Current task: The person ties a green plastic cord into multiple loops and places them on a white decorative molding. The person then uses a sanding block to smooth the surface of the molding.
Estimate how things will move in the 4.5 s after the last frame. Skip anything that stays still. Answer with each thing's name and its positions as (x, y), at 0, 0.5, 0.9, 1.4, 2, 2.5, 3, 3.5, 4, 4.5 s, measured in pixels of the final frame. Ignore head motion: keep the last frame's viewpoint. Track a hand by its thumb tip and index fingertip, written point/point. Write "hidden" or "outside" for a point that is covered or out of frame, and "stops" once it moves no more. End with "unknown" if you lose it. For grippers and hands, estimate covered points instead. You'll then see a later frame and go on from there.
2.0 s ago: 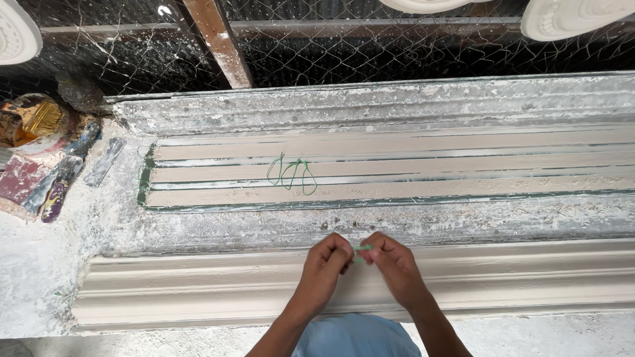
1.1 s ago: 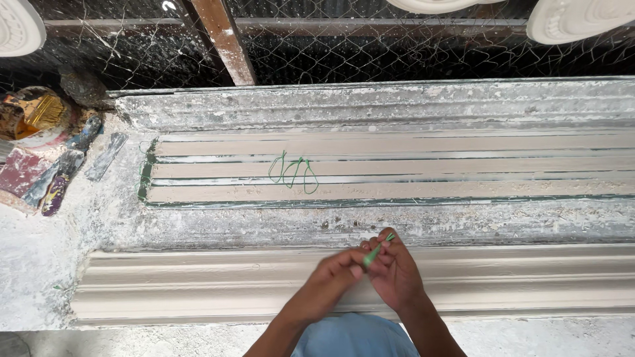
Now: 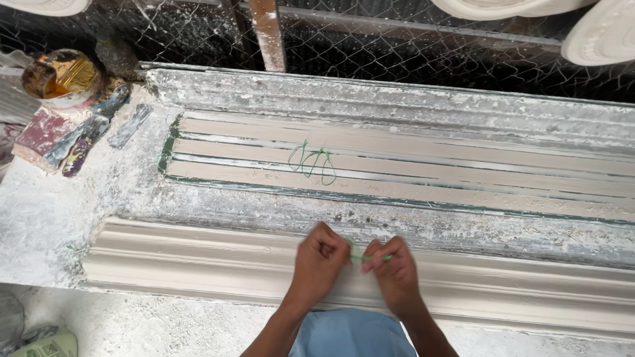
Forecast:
green plastic cord loop: (365, 256) (362, 256) (340, 243) (345, 235) (302, 166) (311, 170) (331, 170) (340, 184) (377, 231) (416, 220)
bunch of green cord loops: (314, 163) (314, 163) (314, 163) (314, 163) (314, 163) (320, 164) (327, 160) (335, 178) (369, 229) (443, 226)
left hand: (349, 241)/(339, 244) (343, 275)/(348, 283) (328, 213)/(321, 211) (325, 232)/(330, 232) (304, 186)/(300, 185) (315, 194)/(313, 188) (329, 191)/(330, 184) (342, 204)/(340, 198) (365, 226)/(364, 229) (409, 203)/(411, 190)
right hand: (372, 261)/(376, 260) (377, 247)/(376, 246) (347, 259)/(352, 257) (374, 241)/(371, 236) (382, 268)/(379, 262) (379, 265)/(376, 259) (378, 264)/(374, 258) (375, 254)/(374, 246) (369, 234)/(369, 228) (417, 233)/(412, 236)

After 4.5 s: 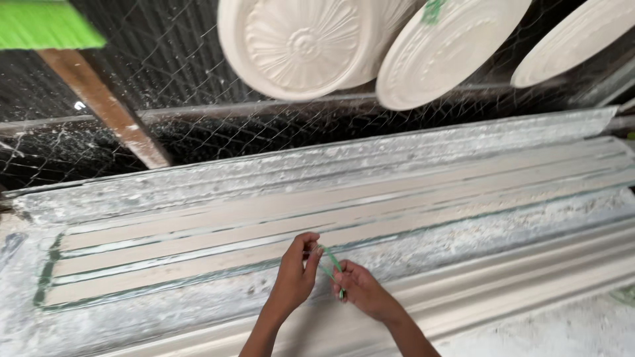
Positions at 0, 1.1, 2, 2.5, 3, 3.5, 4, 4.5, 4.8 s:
green plastic cord loop: (332, 266) outside hidden hidden hidden hidden hidden hidden hidden
bunch of green cord loops: (334, 268) outside hidden hidden hidden hidden hidden hidden hidden
purple-handled scraper: outside outside outside outside outside outside outside (77, 335) (105, 344)
left hand: (319, 252)/(318, 239) outside outside/(305, 342) outside outside outside (32, 308)/(17, 289) outside/(146, 335) outside/(156, 348)
right hand: (338, 277)/(337, 282) outside (375, 312)/(363, 288) (304, 345)/(293, 329) (280, 345)/(270, 336) (247, 332)/(241, 315) (258, 340)/(262, 322) (238, 352)/(246, 332) (215, 356)/(221, 336)

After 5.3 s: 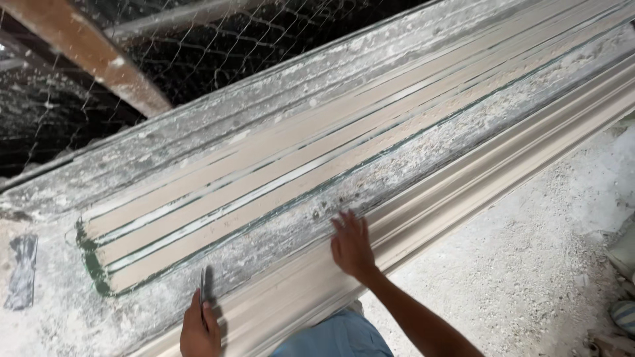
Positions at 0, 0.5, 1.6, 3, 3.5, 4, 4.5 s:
purple-handled scraper: (205, 296) (216, 289) (129, 283) (120, 278) (142, 266) (155, 255) (174, 248)
left hand: (207, 304)/(197, 288) (237, 296)/(224, 275) (162, 294)/(162, 265) (135, 296)/(168, 269) (142, 285)/(183, 265) (157, 273)/(192, 256) (168, 267)/(200, 253)
right hand: (335, 232)/(338, 215) (348, 226)/(349, 210) (317, 220)/(318, 199) (314, 225)/(316, 202) (312, 228)/(315, 204) (307, 228)/(312, 206) (336, 216)/(345, 192)

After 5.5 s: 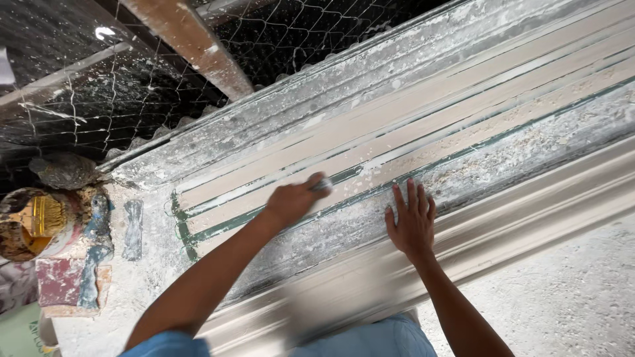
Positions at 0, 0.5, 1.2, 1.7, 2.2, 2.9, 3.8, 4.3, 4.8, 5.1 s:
purple-handled scraper: (317, 186) (326, 181) (354, 169) (377, 164) (382, 160) (454, 125) (455, 129) (445, 134) (438, 133) (488, 110)
left hand: (313, 196)/(332, 192) (327, 189)/(350, 183) (346, 181)/(370, 175) (370, 174)/(390, 171) (379, 173)/(395, 169) (451, 139)/(461, 133) (454, 141)/(468, 134) (436, 143)/(454, 139) (426, 145)/(451, 140) (483, 121)/(497, 113)
right hand: (389, 209)/(397, 184) (414, 203)/(417, 178) (478, 158)/(484, 134) (479, 159)/(483, 137) (476, 161)/(478, 139) (463, 164)/(466, 142) (557, 130)/(567, 103) (556, 130)/(568, 99) (553, 128)/(560, 99) (548, 130)/(552, 104)

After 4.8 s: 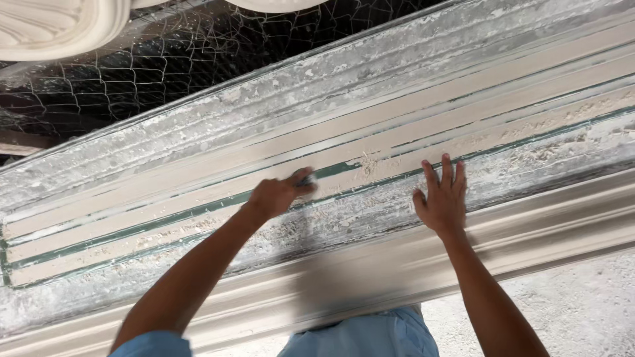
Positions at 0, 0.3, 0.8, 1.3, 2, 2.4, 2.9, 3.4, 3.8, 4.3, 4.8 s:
purple-handled scraper: (304, 181) (359, 164) (345, 170) (369, 169) (376, 163) (390, 156) (430, 143) (418, 149) (484, 130) (516, 119) (529, 112)
left hand: (289, 193)/(317, 189) (351, 174)/(369, 168) (331, 180)/(358, 174) (361, 179)/(382, 172) (362, 174)/(390, 171) (378, 161)/(401, 161) (426, 154)/(440, 149) (418, 159)/(425, 149) (469, 142)/(491, 140) (509, 130)/(525, 127) (519, 123)/(537, 124)
right hand: (418, 191)/(425, 163) (409, 193)/(415, 168) (468, 167)/(469, 143) (494, 177)/(499, 149) (505, 181)/(511, 156) (498, 180)/(509, 153) (494, 186)/(496, 162) (596, 150)/(601, 123) (592, 150)/(600, 122) (586, 147)/(597, 119) (573, 148)/(580, 123)

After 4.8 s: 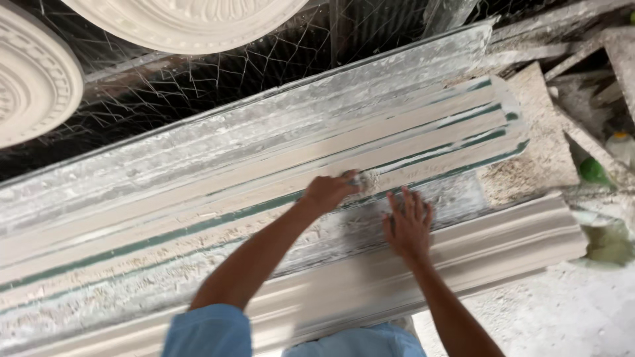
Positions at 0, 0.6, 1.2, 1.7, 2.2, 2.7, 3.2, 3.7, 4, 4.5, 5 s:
purple-handled scraper: (353, 181) (351, 181) (385, 176) (430, 161) (478, 144) (342, 279) (388, 331) (414, 318) (455, 261) (451, 161) (454, 158)
left hand: (344, 191)/(362, 191) (335, 193)/(361, 189) (376, 184)/(396, 182) (424, 173)/(439, 170) (462, 156)/(472, 156) (346, 284)/(337, 260) (396, 326)/(374, 315) (426, 330)/(409, 306) (465, 282)/(465, 250) (459, 176)/(464, 157) (462, 173)/(462, 154)
right hand: (385, 216)/(391, 193) (448, 197)/(455, 174) (476, 185)/(484, 162) (471, 188)/(479, 167) (474, 184)/(486, 165) (460, 178)/(462, 159) (396, 248)/(399, 246) (441, 227)/(438, 227) (494, 205)/(499, 208) (500, 187)/(486, 180) (485, 167)/(469, 163)

